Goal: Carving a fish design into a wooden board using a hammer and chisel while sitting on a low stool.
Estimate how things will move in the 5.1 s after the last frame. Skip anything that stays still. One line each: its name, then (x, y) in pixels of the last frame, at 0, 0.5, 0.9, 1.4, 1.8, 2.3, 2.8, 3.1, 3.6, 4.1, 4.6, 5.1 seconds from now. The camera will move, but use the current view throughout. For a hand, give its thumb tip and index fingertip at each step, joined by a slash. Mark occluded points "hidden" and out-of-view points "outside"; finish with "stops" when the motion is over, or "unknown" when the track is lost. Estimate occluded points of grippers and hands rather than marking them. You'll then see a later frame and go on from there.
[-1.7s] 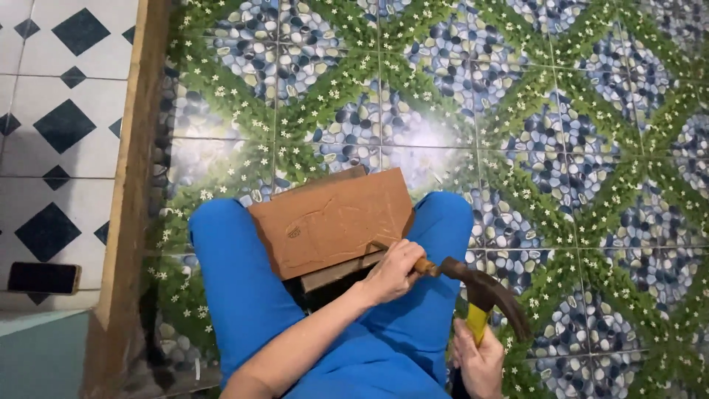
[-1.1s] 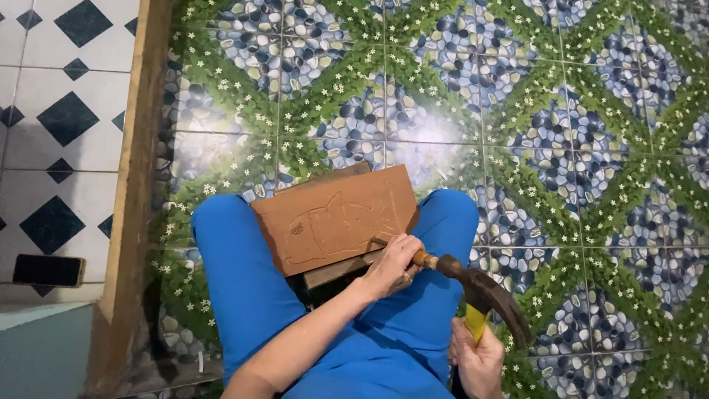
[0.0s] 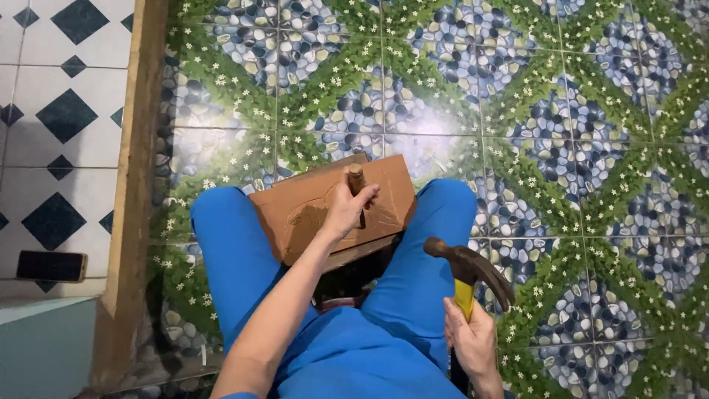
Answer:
claw hammer with yellow and black handle: (463, 292) (459, 291) (457, 290) (454, 262) (432, 206) (430, 203) (426, 211) (421, 211) (418, 215) (422, 216) (412, 227) (417, 227)
chisel with wooden handle: (358, 194) (342, 188) (353, 191) (378, 209) (378, 204) (364, 199) (365, 201) (369, 205) (370, 207) (359, 207) (359, 212) (355, 211)
left hand: (377, 185)/(365, 179) (347, 171)/(345, 171) (363, 178)/(358, 181) (396, 207)/(388, 205) (397, 203)/(391, 193) (383, 197)/(377, 188) (385, 198)/(379, 188) (388, 204)/(380, 189) (390, 209)/(382, 191) (380, 204)/(374, 197) (383, 207)/(377, 198) (377, 209)/(371, 198)
right hand: (447, 304)/(446, 315) (442, 302)/(444, 316) (442, 302)/(441, 313) (441, 274)/(447, 291) (417, 225)/(427, 232) (420, 223)/(428, 227) (417, 231)/(425, 236) (415, 231)/(423, 233) (411, 233)/(419, 238) (418, 241)/(425, 245) (404, 247)/(416, 261) (411, 242)/(422, 257)

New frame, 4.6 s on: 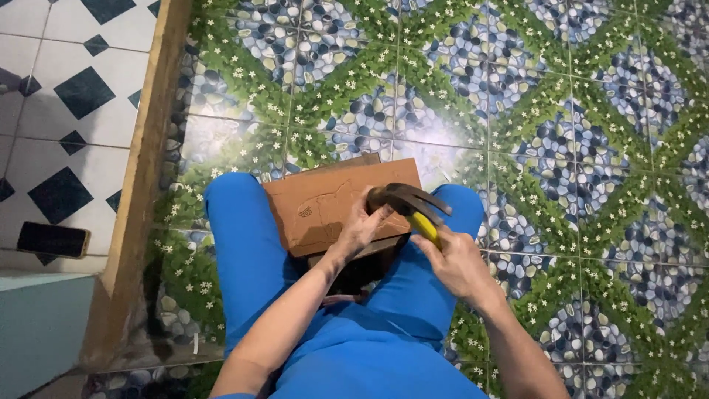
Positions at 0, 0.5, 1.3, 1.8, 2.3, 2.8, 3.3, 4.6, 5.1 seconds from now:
claw hammer with yellow and black handle: (423, 225) (428, 225) (424, 231) (433, 255) (425, 267) stops
chisel with wooden handle: (371, 207) (366, 207) (362, 208) (320, 224) (339, 277) (344, 282) (352, 282) (310, 254) (312, 246)
left hand: (395, 204)/(390, 195) (388, 207)/(383, 195) (381, 207)/(375, 200) (342, 225)/(338, 218) (347, 282)/(336, 239) (360, 283)/(337, 245) (364, 278)/(360, 264) (319, 252)/(321, 247) (317, 237)/(317, 236)
right hand: (415, 243)/(425, 258) (422, 239)/(430, 255) (416, 247)/(427, 262) (421, 265)/(429, 278) (414, 276)/(423, 287) (414, 275)/(420, 284) stops

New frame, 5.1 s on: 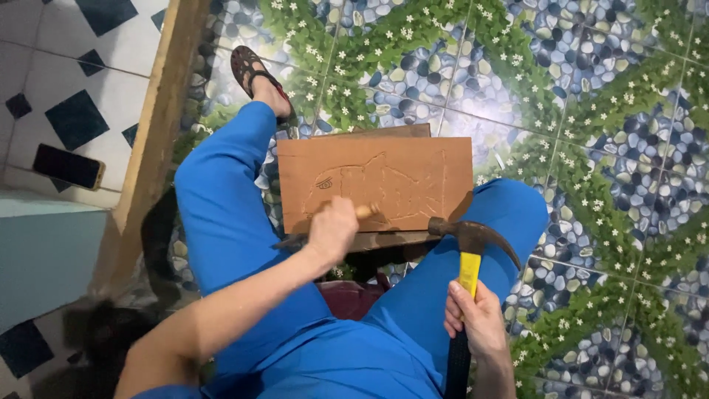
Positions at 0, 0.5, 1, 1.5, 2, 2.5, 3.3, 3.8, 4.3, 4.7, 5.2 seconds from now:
claw hammer with yellow and black handle: (469, 273) (466, 273) (465, 272) (468, 271) (466, 271) (467, 271) (472, 272) (470, 275) (467, 278) (479, 271) (480, 214)
chisel with wooden handle: (335, 224) (326, 218) (326, 224) (348, 276) (359, 269) (359, 243) (417, 282) (331, 201) (342, 175) (394, 130) (392, 107)
left hand: (341, 215)/(343, 214) (352, 221)/(332, 219) (349, 222)/(336, 216) (366, 279)/(355, 228) (383, 263)/(349, 222) (387, 250)/(379, 236) (444, 293)/(440, 278) (349, 186)/(343, 171) (362, 158)/(356, 156) (419, 112)/(409, 118) (408, 93)/(406, 97)
right hand: (452, 286)/(451, 293) (449, 285)/(448, 290) (449, 285)/(448, 291) (452, 284)/(450, 291) (450, 284)/(450, 290) (451, 283)/(450, 290) (459, 284)/(457, 292) (454, 283)/(454, 293) (452, 282)/(450, 296) (461, 280)/(459, 288) (466, 222)/(464, 231)

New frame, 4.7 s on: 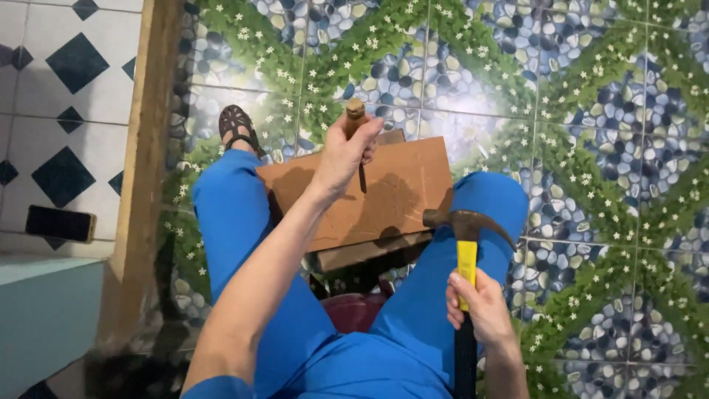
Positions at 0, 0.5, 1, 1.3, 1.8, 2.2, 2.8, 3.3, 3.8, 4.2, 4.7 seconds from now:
claw hammer with yellow and black handle: (466, 264) (458, 209) (446, 226) (463, 240) (496, 258) (494, 258) (489, 256) (483, 253) (486, 260) (504, 334) (499, 320)
chisel with wooden handle: (358, 142) (353, 120) (354, 136) (364, 148) (380, 167) (386, 173) (365, 177) (373, 273) (368, 266) stops
left hand: (378, 122)/(370, 129) (366, 105)/(365, 108) (370, 122)/(368, 124) (380, 136)/(380, 138) (398, 161)/(396, 163) (403, 168)/(401, 168) (395, 179)/(387, 183) (413, 282)/(393, 285) (408, 272)/(386, 279) (408, 262)/(388, 274) (411, 275)/(390, 288)
right hand: (451, 275)/(451, 284) (445, 218)/(445, 227) (435, 239)/(435, 246) (449, 253)/(450, 262) (484, 269)/(475, 276) (480, 270)/(473, 275) (474, 266)/(471, 275) (468, 264)/(466, 273) (469, 272)/(471, 285) (479, 332)/(474, 352) (478, 328)/(479, 348)

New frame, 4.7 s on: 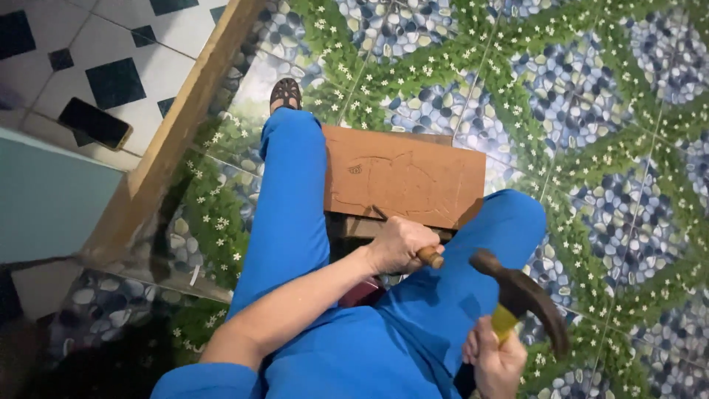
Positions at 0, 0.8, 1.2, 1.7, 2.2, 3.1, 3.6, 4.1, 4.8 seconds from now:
claw hammer with yellow and black handle: (504, 319) (508, 332) (483, 325) (507, 325) (493, 319) (494, 327) (494, 319) (507, 314) (495, 308)
left hand: (444, 251)/(419, 260) (439, 244)/(415, 252) (433, 243)/(416, 250) (444, 254)/(425, 262) (440, 242)/(418, 255) (434, 237)/(414, 247) (436, 237)/(416, 243) (438, 242)/(420, 253) (434, 234)/(417, 244)
right hand: (483, 322)/(479, 342) (486, 329)/(478, 341) (461, 320)/(459, 330) (485, 320)/(480, 344) (475, 319)/(467, 336) (469, 322)/(462, 342) (464, 316)/(459, 332) (485, 309)/(479, 329) (474, 308)/(469, 325)

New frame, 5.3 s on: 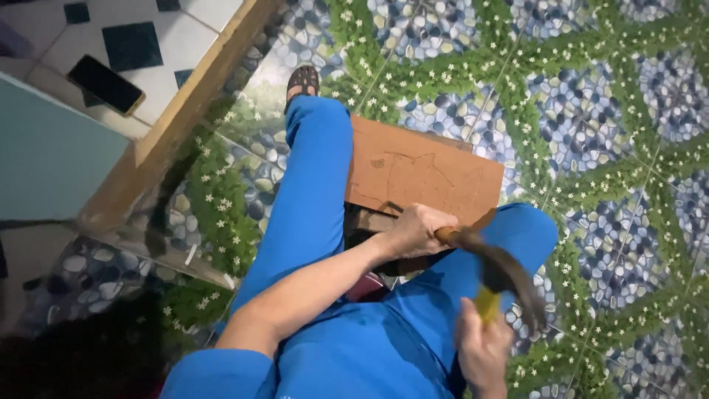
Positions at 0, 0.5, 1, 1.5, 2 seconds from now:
claw hammer with yellow and black handle: (489, 301) (525, 309) (508, 305) (520, 305) (516, 303)
chisel with wooden handle: (423, 225) (433, 237) (427, 226) stops
left hand: (460, 236)/(446, 236) (465, 250)/(447, 253) (458, 236)/(443, 242) (461, 237)/(443, 238) (458, 234)/(441, 236)
right hand: (474, 304)/(466, 328) (500, 303)/(495, 324) (485, 304)/(480, 323) (495, 302)/(486, 316) (494, 301)/(484, 315)

